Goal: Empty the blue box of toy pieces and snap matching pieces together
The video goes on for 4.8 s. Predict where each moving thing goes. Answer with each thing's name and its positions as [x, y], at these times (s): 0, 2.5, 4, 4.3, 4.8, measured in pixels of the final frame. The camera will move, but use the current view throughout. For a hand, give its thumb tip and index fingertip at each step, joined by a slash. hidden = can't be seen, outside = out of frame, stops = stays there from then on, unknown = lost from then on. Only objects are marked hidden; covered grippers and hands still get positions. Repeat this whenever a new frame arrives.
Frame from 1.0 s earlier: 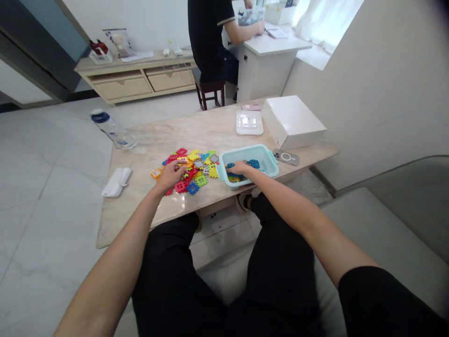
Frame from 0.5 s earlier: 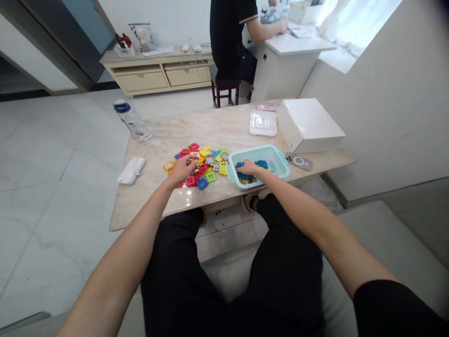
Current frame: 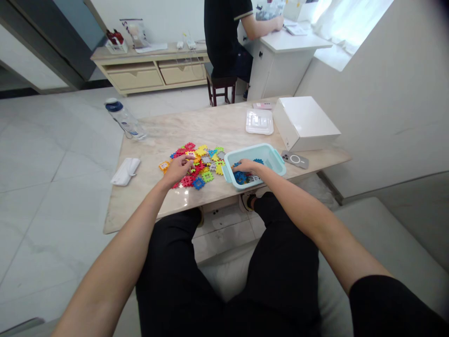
bunch of dark blue and yellow toy pieces: [240, 174] [182, 166] hidden hidden hidden
left hand: [193, 163]/[196, 161] [177, 174]/[177, 170] [226, 152]/[226, 152] [235, 156]/[233, 155] [236, 154]/[236, 155]
right hand: [230, 173]/[235, 170] [187, 157]/[188, 159] [252, 180]/[258, 174] [259, 186]/[261, 179] [262, 190]/[262, 182]

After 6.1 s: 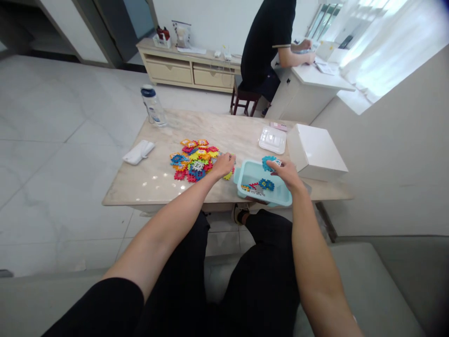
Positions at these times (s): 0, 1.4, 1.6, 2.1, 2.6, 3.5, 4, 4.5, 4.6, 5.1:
bunch of turquoise gear pieces: [271, 164] [196, 162] [195, 162] stops
bunch of green and yellow toy pieces: [246, 188] [246, 188] [246, 188] [246, 188] [246, 188] hidden hidden [246, 190] [247, 189] [254, 180]
left hand: [234, 157]/[233, 163] [184, 172]/[179, 163] [182, 177]/[176, 164] [182, 162]/[181, 158] [228, 165]/[231, 163] [244, 172]/[239, 171] stops

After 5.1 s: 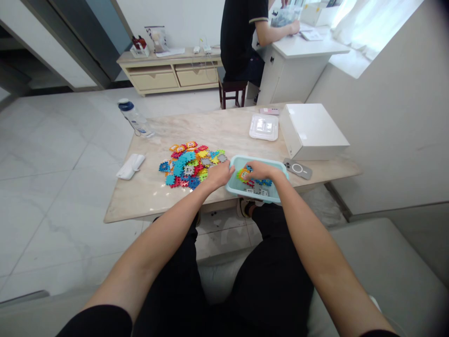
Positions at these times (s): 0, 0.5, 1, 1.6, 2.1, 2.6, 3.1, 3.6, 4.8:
bunch of green and yellow toy pieces: [244, 174] [251, 162] [234, 152] [181, 154] [178, 160] [182, 163] [188, 161] [194, 160] [211, 165]
left hand: [234, 166]/[229, 168] [235, 165]/[228, 169] [218, 152]/[219, 159] [177, 154]/[179, 158] [174, 161]/[169, 165] [175, 161]/[171, 165] unknown
right hand: [245, 180]/[245, 174] [249, 166]/[253, 162] [231, 153]/[233, 151] [189, 153]/[189, 152] unknown

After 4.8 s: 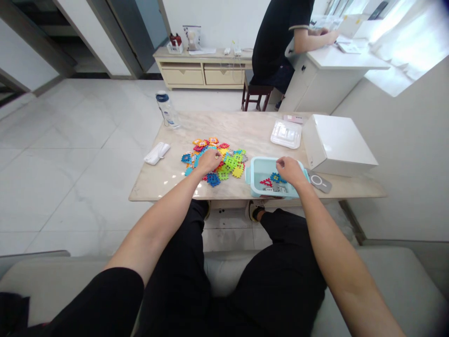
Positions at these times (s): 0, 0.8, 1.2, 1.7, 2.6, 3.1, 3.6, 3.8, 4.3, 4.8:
bunch of dark blue gear pieces: [278, 178] [273, 176] [271, 176] [266, 176] [263, 175] [264, 173] [277, 152] [251, 146] [211, 152] hidden
left hand: [220, 158]/[221, 159] [218, 158]/[220, 162] [219, 158]/[220, 163] [221, 159]/[221, 164] [220, 159]/[221, 160] [217, 156]/[220, 155] [215, 156]/[216, 154] [199, 160]/[201, 158] [182, 166]/[185, 167] [198, 169]/[199, 167]
right hand: [279, 164]/[276, 163] [270, 188]/[276, 171] [269, 186]/[274, 175] [267, 185]/[273, 178] [259, 182]/[267, 173] [264, 179]/[266, 175] [270, 153]/[276, 155] [243, 146]/[251, 148] [207, 155]/[216, 156] unknown

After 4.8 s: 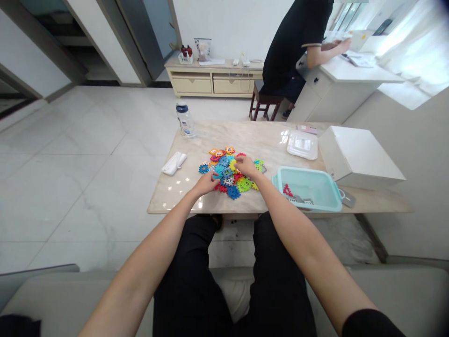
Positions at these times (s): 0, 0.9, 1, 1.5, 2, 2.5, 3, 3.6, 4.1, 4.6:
bunch of grey toy pieces: [300, 198] [299, 195] [300, 196] [290, 196] [285, 194] [283, 193] [290, 188] [268, 170] [239, 164] [225, 163]
left hand: [219, 180]/[219, 177] [270, 173]/[264, 181] [275, 176]/[266, 184] [284, 183]/[270, 188] [283, 183]/[270, 188] [283, 183]/[270, 187] [275, 173]/[270, 171] [281, 184]/[277, 157] [247, 171]/[241, 155] [203, 174]/[205, 175]

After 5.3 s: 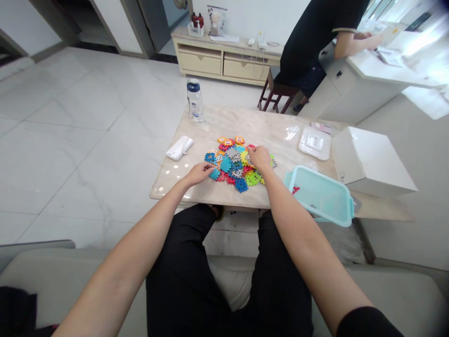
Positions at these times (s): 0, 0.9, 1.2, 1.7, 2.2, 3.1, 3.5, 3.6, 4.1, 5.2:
light blue plastic box: [319, 196] [319, 196] [319, 196] [320, 191] [329, 178] [317, 169] [328, 174] [329, 175] [324, 184] [320, 182]
red triangle piece: [296, 189] [296, 189] [296, 189] [296, 189] [306, 181] hidden hidden hidden [290, 191] [286, 189]
grey square frame piece: [321, 206] [321, 206] [321, 206] [321, 206] [339, 177] [300, 177] [296, 178] [297, 180] [292, 183] [297, 185]
left hand: [214, 170]/[214, 171] [229, 171]/[224, 173] [258, 171]/[252, 171] [298, 176]/[282, 179] [297, 181]/[285, 181] [289, 182]/[283, 182] [297, 182]/[288, 183] [299, 183]/[289, 183] [293, 184]/[284, 182] [289, 176]/[282, 178]
right hand: [248, 147]/[250, 155] [287, 156]/[282, 153] [318, 166]/[313, 160] [339, 194]/[340, 194] [357, 170]/[353, 162] [300, 181]/[296, 177] [299, 185]/[294, 176] [299, 186]/[291, 177] [293, 198]/[287, 177] [292, 192]/[292, 187]

